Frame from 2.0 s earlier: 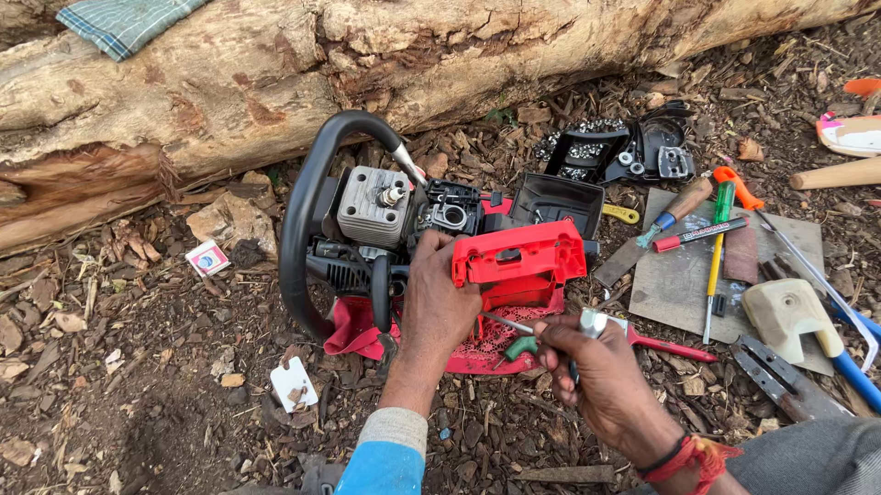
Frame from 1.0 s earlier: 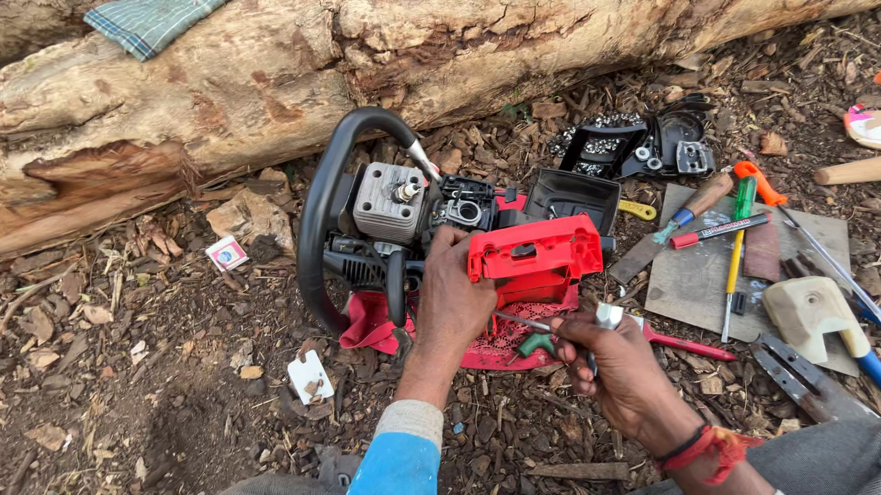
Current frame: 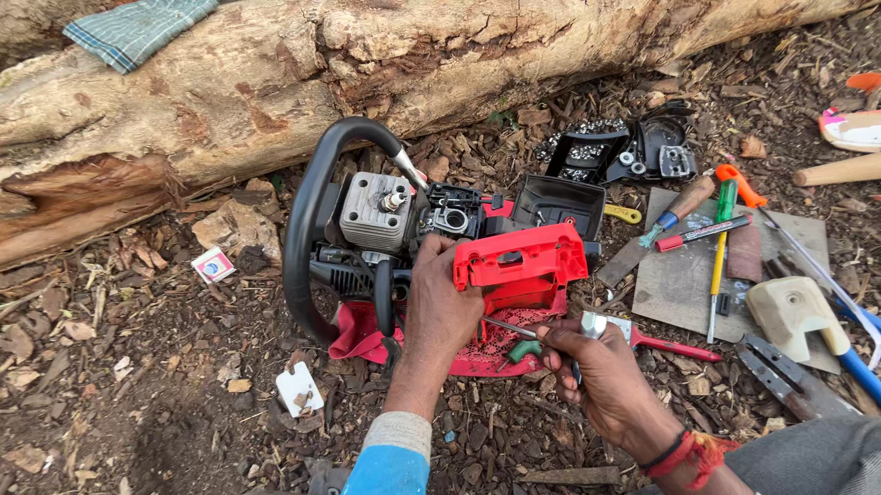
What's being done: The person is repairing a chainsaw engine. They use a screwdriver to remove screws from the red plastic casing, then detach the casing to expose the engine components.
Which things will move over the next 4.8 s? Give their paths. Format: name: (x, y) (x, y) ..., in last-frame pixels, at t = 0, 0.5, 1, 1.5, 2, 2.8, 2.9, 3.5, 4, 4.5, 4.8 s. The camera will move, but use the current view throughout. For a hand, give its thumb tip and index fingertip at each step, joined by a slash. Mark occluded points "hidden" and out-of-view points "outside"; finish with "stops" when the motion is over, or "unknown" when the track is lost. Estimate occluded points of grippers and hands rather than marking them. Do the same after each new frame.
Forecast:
red plastic chainsaw casing: (520, 268) (521, 267) (521, 267) (520, 266) (446, 222) stops
metal screwdriver with hex socket end: (541, 334) (542, 332) (546, 327) (552, 317) (514, 315) (492, 315) (500, 306) (513, 334) (529, 316) (533, 312) (515, 324)
left hand: (480, 273)/(482, 260) (470, 281)/(478, 257) (472, 280)/(479, 256) (473, 271)/(478, 251) (426, 249)/(421, 234) (428, 253)/(426, 238) (427, 249)/(430, 239) (430, 249)/(432, 238) stops
right hand: (553, 333)/(541, 333) (554, 330)/(543, 332) (558, 327)/(545, 327) (554, 317)/(542, 323) (531, 360)/(518, 301) (519, 383)/(508, 302) (523, 374)/(508, 298) (506, 345)/(503, 311) (535, 330)/(525, 309) (531, 320)/(526, 303) (515, 337)/(511, 307)

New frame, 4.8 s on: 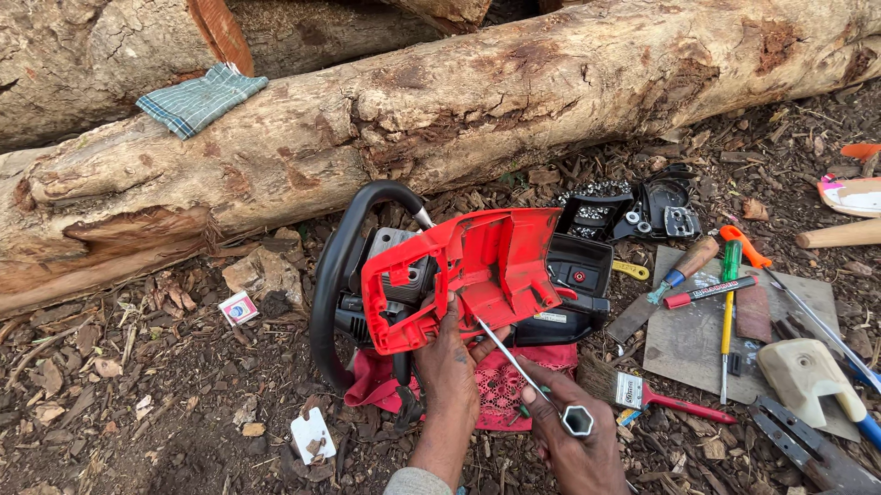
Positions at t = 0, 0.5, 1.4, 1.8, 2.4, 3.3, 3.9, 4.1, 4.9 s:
metal screwdriver with hex socket end: (526, 377) (538, 367) (538, 370) (523, 383) (531, 374) (538, 371) (542, 366) (553, 355) (542, 369)
right hand: (526, 390)/(522, 359) (532, 389)/(528, 358) (534, 400)/(537, 370) (525, 399)/(527, 368) (528, 399)/(525, 361) (531, 386)/(527, 367) (548, 380)/(537, 370) (550, 370)/(542, 362) (551, 369)/(527, 361)

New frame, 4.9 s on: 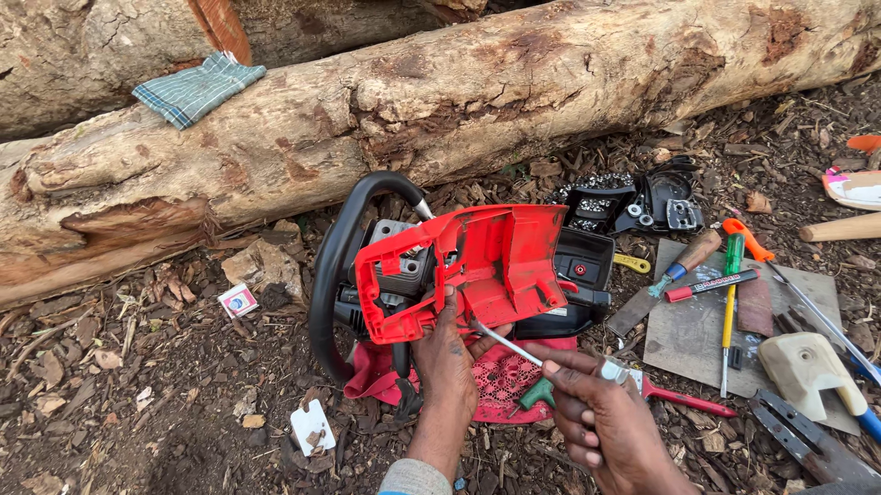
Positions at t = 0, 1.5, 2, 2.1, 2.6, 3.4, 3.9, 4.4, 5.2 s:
metal screwdriver with hex socket end: (542, 362) (546, 367) (548, 376) (548, 369) (542, 377) (534, 375) (543, 366) (525, 369) (525, 368)
right hand: (551, 362)/(527, 354) (553, 403)/(550, 352) (556, 398)/(554, 359) (552, 394)/(551, 360) (553, 404)/(546, 362) (543, 399)/(535, 355) (548, 402)/(541, 349) (556, 426)/(533, 353) (550, 429)/(531, 354)

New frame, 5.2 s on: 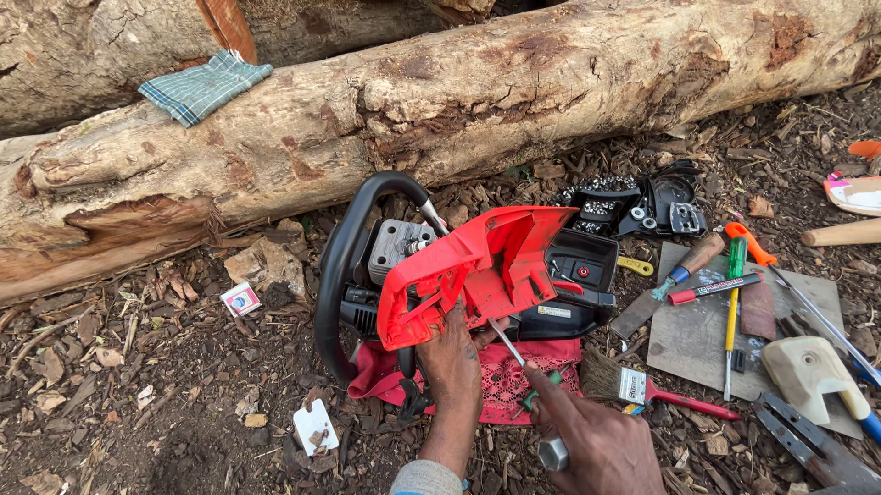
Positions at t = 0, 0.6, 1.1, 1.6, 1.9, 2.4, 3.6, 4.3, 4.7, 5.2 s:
metal screwdriver with hex socket end: (527, 370) (530, 369) (529, 370) (536, 358) (509, 387) (525, 382) (513, 373) (530, 358) (519, 367) (521, 360)
right hand: (552, 430)/(534, 355) (562, 440)/(536, 355) (560, 441)/(532, 356) (553, 410)/(545, 347) (537, 454)/(514, 380) (539, 423)/(528, 367) (545, 426)/(519, 360) (562, 428)/(532, 350) (546, 427)/(524, 359) (554, 436)/(526, 351)

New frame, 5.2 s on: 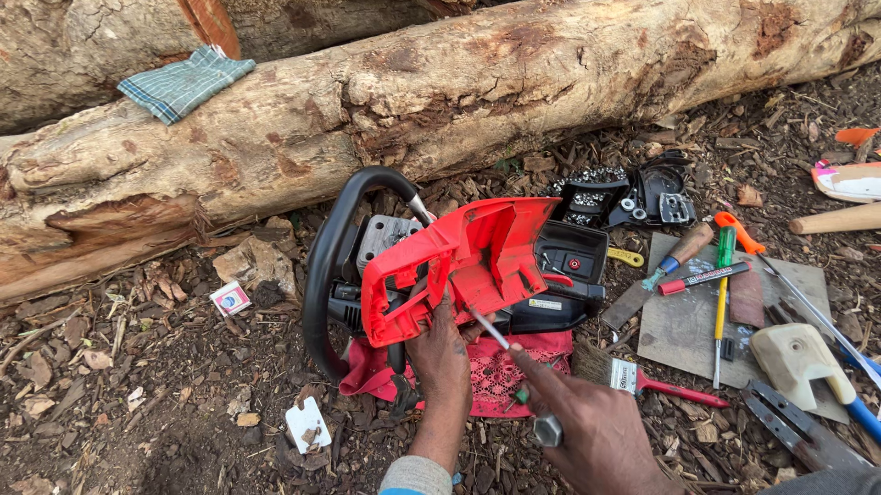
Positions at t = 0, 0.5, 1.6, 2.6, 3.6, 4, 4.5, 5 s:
metal screwdriver with hex socket end: (513, 353) (501, 371) (502, 369) (499, 360) (509, 347) stops
left hand: (440, 291)/(438, 276) (440, 298)/(429, 273) (441, 291)/(435, 276) (437, 290)/(434, 274) (429, 290)/(422, 284) stops
right hand: (547, 427)/(518, 344) (541, 438)/(505, 355) (528, 427)/(505, 351) (532, 432)/(501, 347) (555, 402)/(511, 337) (551, 403)/(509, 329) (547, 404)/(509, 335) (572, 411)/(505, 335)

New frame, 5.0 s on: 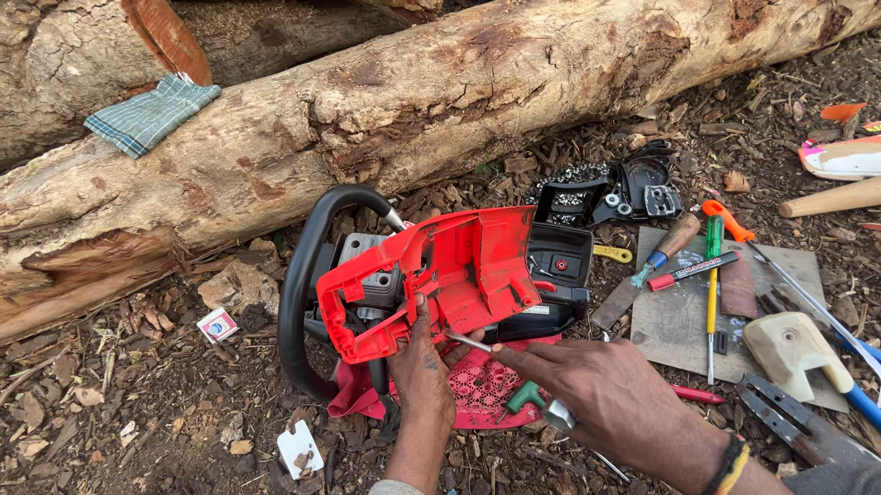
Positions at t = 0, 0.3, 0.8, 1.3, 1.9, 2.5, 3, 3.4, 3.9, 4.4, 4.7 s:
red plastic chainsaw casing: (431, 279) (432, 280) (432, 280) (432, 279) (433, 279) (435, 280) (440, 278) (470, 282) (465, 315) stops
metal screwdriver with hex socket end: (501, 355) (506, 352) (501, 352) (498, 345) (507, 345) (519, 341) (516, 366) (555, 321) (528, 346) (513, 363) (518, 356)
left hand: (418, 300)/(409, 297) (419, 298)/(417, 294) (419, 298)/(416, 292) (420, 301)/(414, 298) (421, 301)/(417, 292) (421, 300)/(423, 292) (427, 300)/(423, 289) (439, 302)/(444, 279) (433, 307)/(434, 291) (364, 285)/(420, 292) (363, 289)/(418, 290)
right hand: (567, 416)/(494, 344) (548, 404)/(491, 340) (562, 408)/(495, 340) (545, 412)/(491, 327) (548, 413)/(505, 328) (543, 409)/(517, 323) (555, 411)/(517, 354) (578, 330)/(552, 311) (546, 348)/(525, 339) (532, 370)/(524, 373) (531, 365)/(521, 361)

